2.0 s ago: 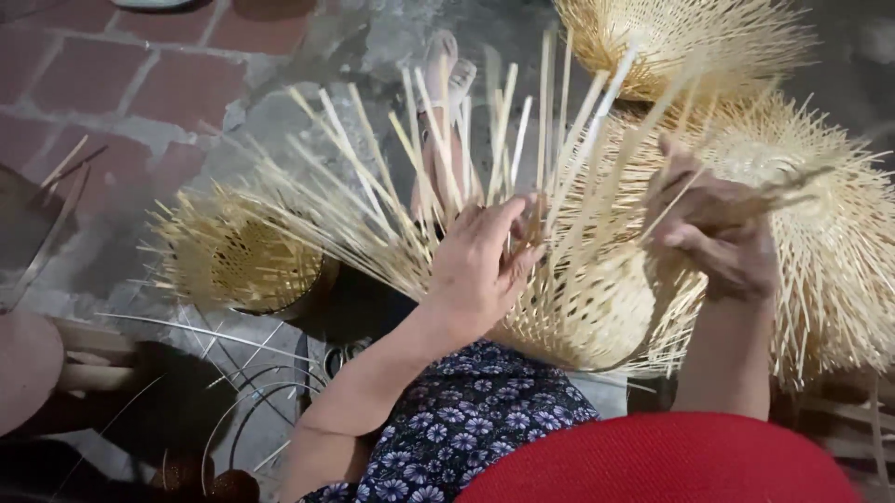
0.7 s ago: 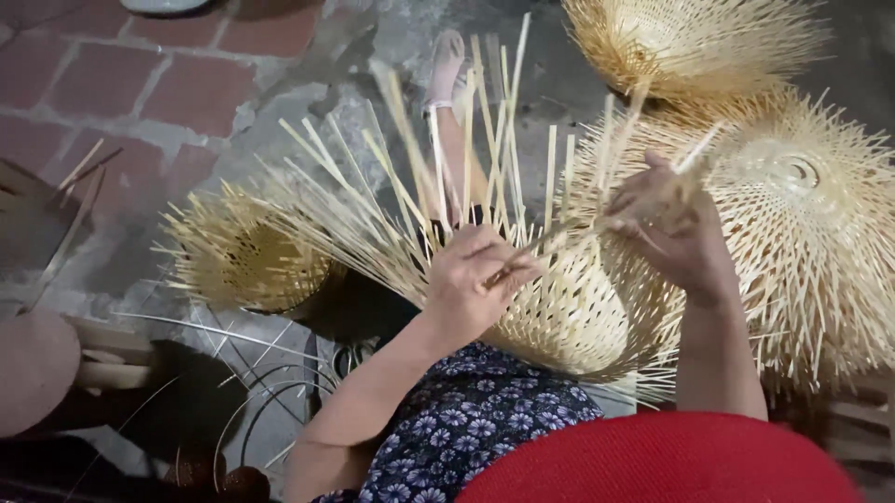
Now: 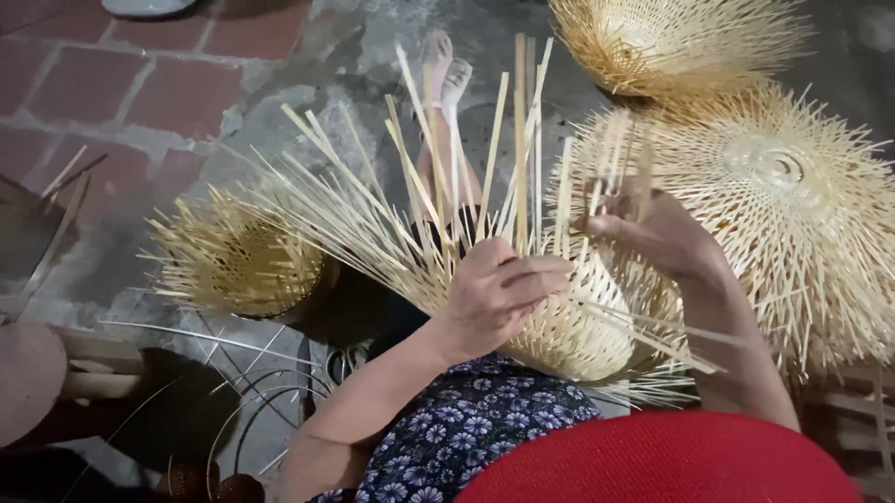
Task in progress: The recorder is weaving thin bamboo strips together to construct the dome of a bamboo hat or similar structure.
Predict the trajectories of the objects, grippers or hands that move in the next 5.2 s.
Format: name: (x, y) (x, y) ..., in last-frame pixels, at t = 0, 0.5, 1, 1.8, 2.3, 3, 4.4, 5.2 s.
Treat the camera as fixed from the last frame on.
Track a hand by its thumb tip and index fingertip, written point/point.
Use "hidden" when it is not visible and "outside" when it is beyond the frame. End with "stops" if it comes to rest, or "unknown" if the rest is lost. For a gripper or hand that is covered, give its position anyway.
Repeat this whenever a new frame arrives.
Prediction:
partly woven bamboo piece with long loose strips: (548, 310) (552, 317) (550, 310) (554, 315) (551, 310) (541, 287) (529, 298) (517, 290)
left hand: (550, 284)/(565, 286) (564, 290)/(574, 287) (556, 292)/(552, 275) (567, 296)/(565, 287) (558, 285)/(560, 268) (523, 263)/(548, 234) (533, 272)/(520, 267) (501, 263)/(490, 230)
right hand: (587, 232)/(607, 192) (579, 244)/(591, 225) (595, 236)/(616, 200) (582, 258)/(587, 243) (585, 225)/(594, 215) (570, 193)/(574, 189) (557, 261)/(555, 236) (563, 226)/(574, 209)

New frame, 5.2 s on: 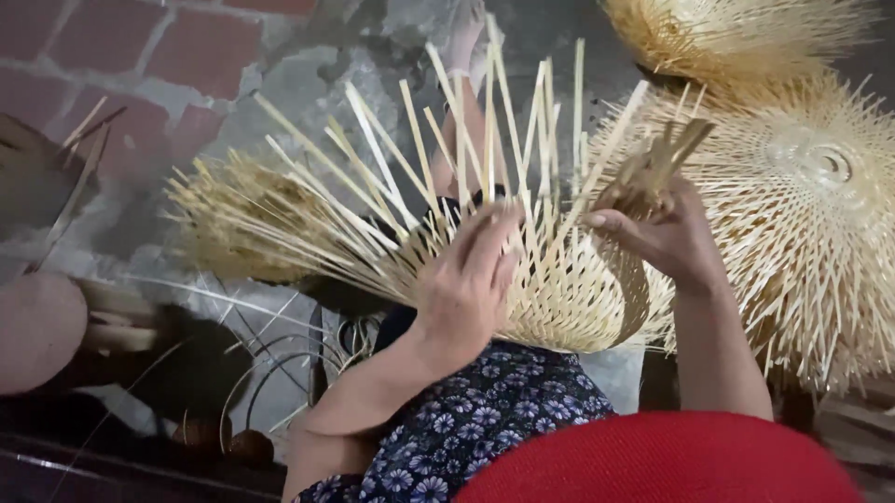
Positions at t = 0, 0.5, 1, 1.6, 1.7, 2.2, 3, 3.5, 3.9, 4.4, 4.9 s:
partly woven bamboo piece with long loose strips: (540, 284) (540, 289) (545, 288) (553, 311) (555, 315) (551, 301) (553, 311) (552, 309) (544, 287) (548, 292) (550, 293)
left hand: (525, 255)/(517, 219) (526, 254)/(512, 210) (539, 255)/(536, 240) (564, 277)/(570, 281) (566, 282)/(573, 284) (557, 275)/(553, 268) (567, 280)/(587, 287) (570, 282)/(561, 270) (518, 249)/(515, 206) (534, 259)/(519, 254) (556, 271)/(561, 249)
right hand: (594, 218)/(607, 200) (587, 229)/(597, 213) (577, 216)/(590, 205) (575, 253)/(578, 219) (571, 250)/(583, 195) (574, 242)/(584, 221) (583, 248)/(589, 214) (587, 213)/(612, 231) (612, 201)/(622, 217) (595, 215)/(613, 225) (602, 209)/(612, 201)

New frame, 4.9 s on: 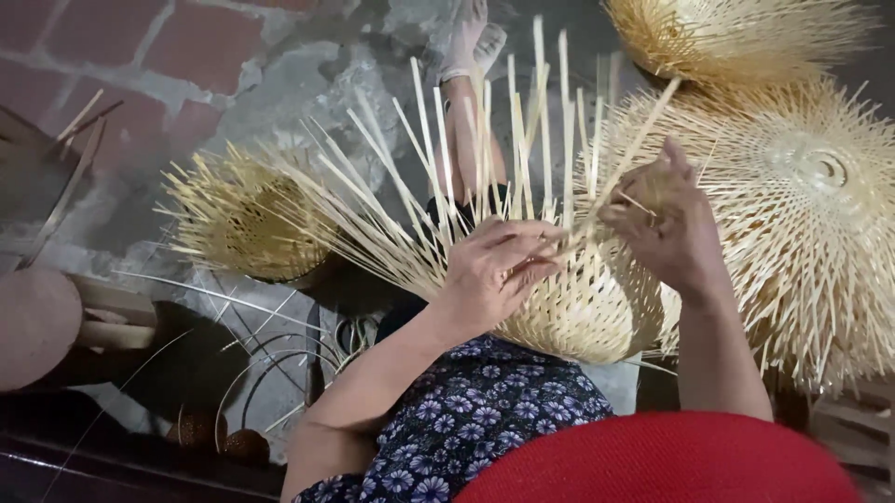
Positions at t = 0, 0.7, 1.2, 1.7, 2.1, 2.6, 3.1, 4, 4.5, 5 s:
partly woven bamboo piece with long loose strips: (551, 293) (557, 320) (557, 315) (555, 310) (558, 312) (559, 314) (564, 316) (568, 322) (566, 325) (566, 314)
left hand: (558, 271)/(563, 249) (575, 280)/(595, 293) (582, 288)/(594, 289) (575, 293)/(573, 282) (583, 293)/(588, 284) (590, 289)/(586, 282) (587, 296)/(580, 291) (595, 306)/(602, 301) (595, 300)/(592, 297) (592, 292)/(583, 274)
right hand: (603, 210)/(613, 202) (586, 251)/(613, 222) (604, 257)/(610, 234) (601, 235)/(608, 220) (611, 234)/(630, 200) (610, 258)/(614, 220) (601, 242)/(616, 233) (612, 255)/(626, 221) (605, 261)/(623, 228) (607, 275)/(617, 253)

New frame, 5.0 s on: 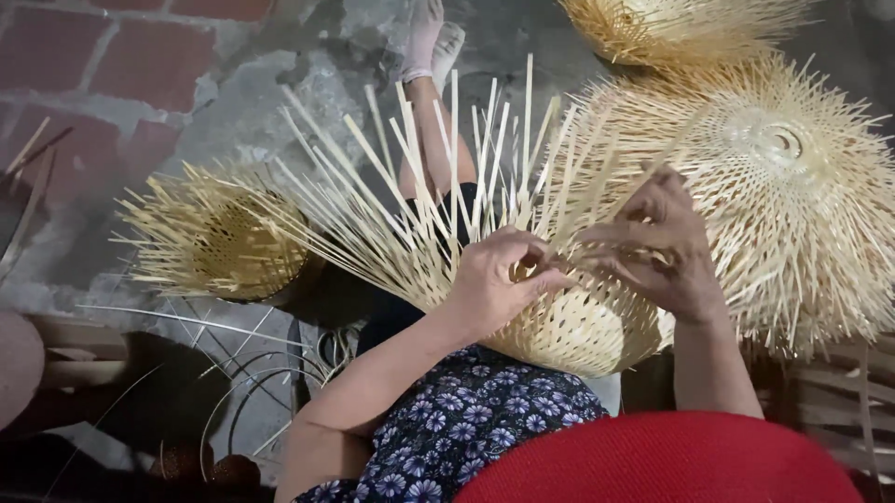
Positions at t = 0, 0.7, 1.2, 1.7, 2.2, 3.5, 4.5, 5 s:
partly woven bamboo piece with long loose strips: (545, 307) (559, 265) (532, 276) (526, 278) (527, 281) (534, 285) (538, 301) (542, 314)
left hand: (569, 283)/(558, 266) (514, 256)/(521, 194) (507, 234)/(510, 208) (504, 242)/(490, 184) (513, 244)/(504, 237) (535, 272)/(531, 248) (559, 278)/(538, 266) (558, 279)/(575, 284)
right hand: (582, 265)/(590, 243) (683, 231)/(673, 225) (609, 213)/(612, 208) (590, 217)/(597, 208) (596, 202)/(602, 148) (573, 204)/(579, 191) (590, 251)/(593, 234) (570, 251)/(581, 223)

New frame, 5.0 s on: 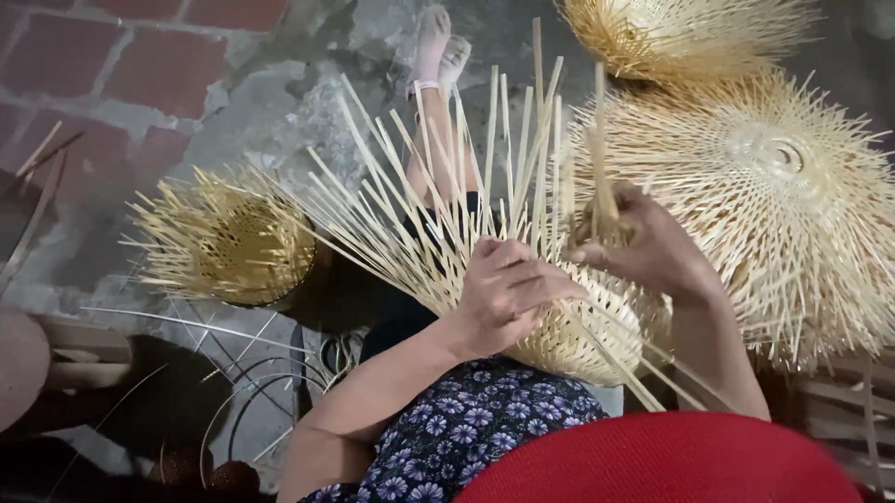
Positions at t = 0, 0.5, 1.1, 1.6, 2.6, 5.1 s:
partly woven bamboo piece with long loose strips: (548, 319) (546, 314) (554, 324) (552, 318) (869, 29) (490, 246)
left hand: (565, 284)/(583, 289) (564, 296)/(561, 282) (577, 301)/(591, 298) (575, 291)/(565, 280) (415, 275)/(409, 259) (431, 288)/(442, 278)
right hand: (576, 257)/(587, 229) (586, 229)/(603, 197) (582, 255)/(599, 219) (588, 248)/(605, 216) outside (561, 179)/(565, 187)

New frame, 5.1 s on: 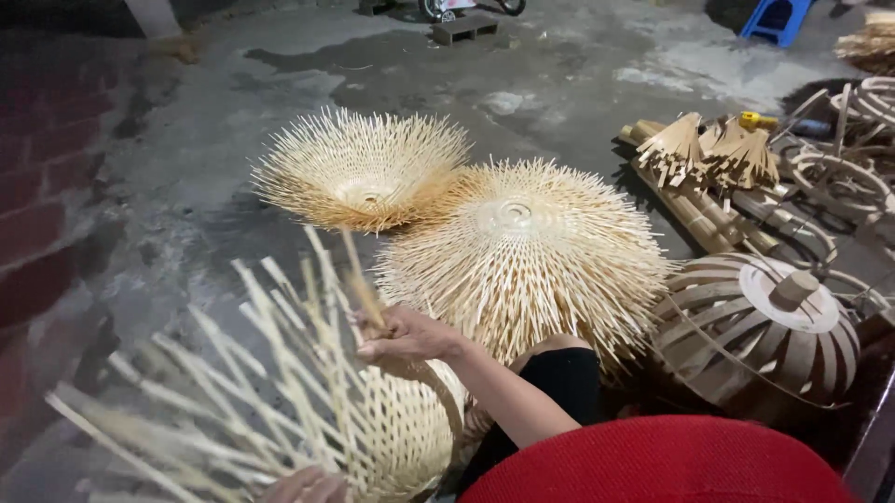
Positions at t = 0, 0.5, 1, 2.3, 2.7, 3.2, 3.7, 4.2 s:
partly woven bamboo piece with long loose strips: (357, 426) (310, 315) (387, 429) (395, 442) (399, 440) (384, 447) (398, 455) (404, 453)
left hand: (332, 499)/(338, 479) (347, 470)/(339, 466) (369, 451)/(344, 419) (372, 413)/(362, 412) (381, 423)/(372, 420) (375, 421)/(362, 400) (388, 419)/(375, 415) (393, 418)/(379, 412)
right hand: (365, 349)/(377, 349) (404, 245)/(419, 249) (409, 353)/(420, 352) (416, 352)/(424, 349) (412, 352)/(424, 349) (400, 371)/(413, 370) (400, 377)/(404, 361) (402, 383)/(407, 371)

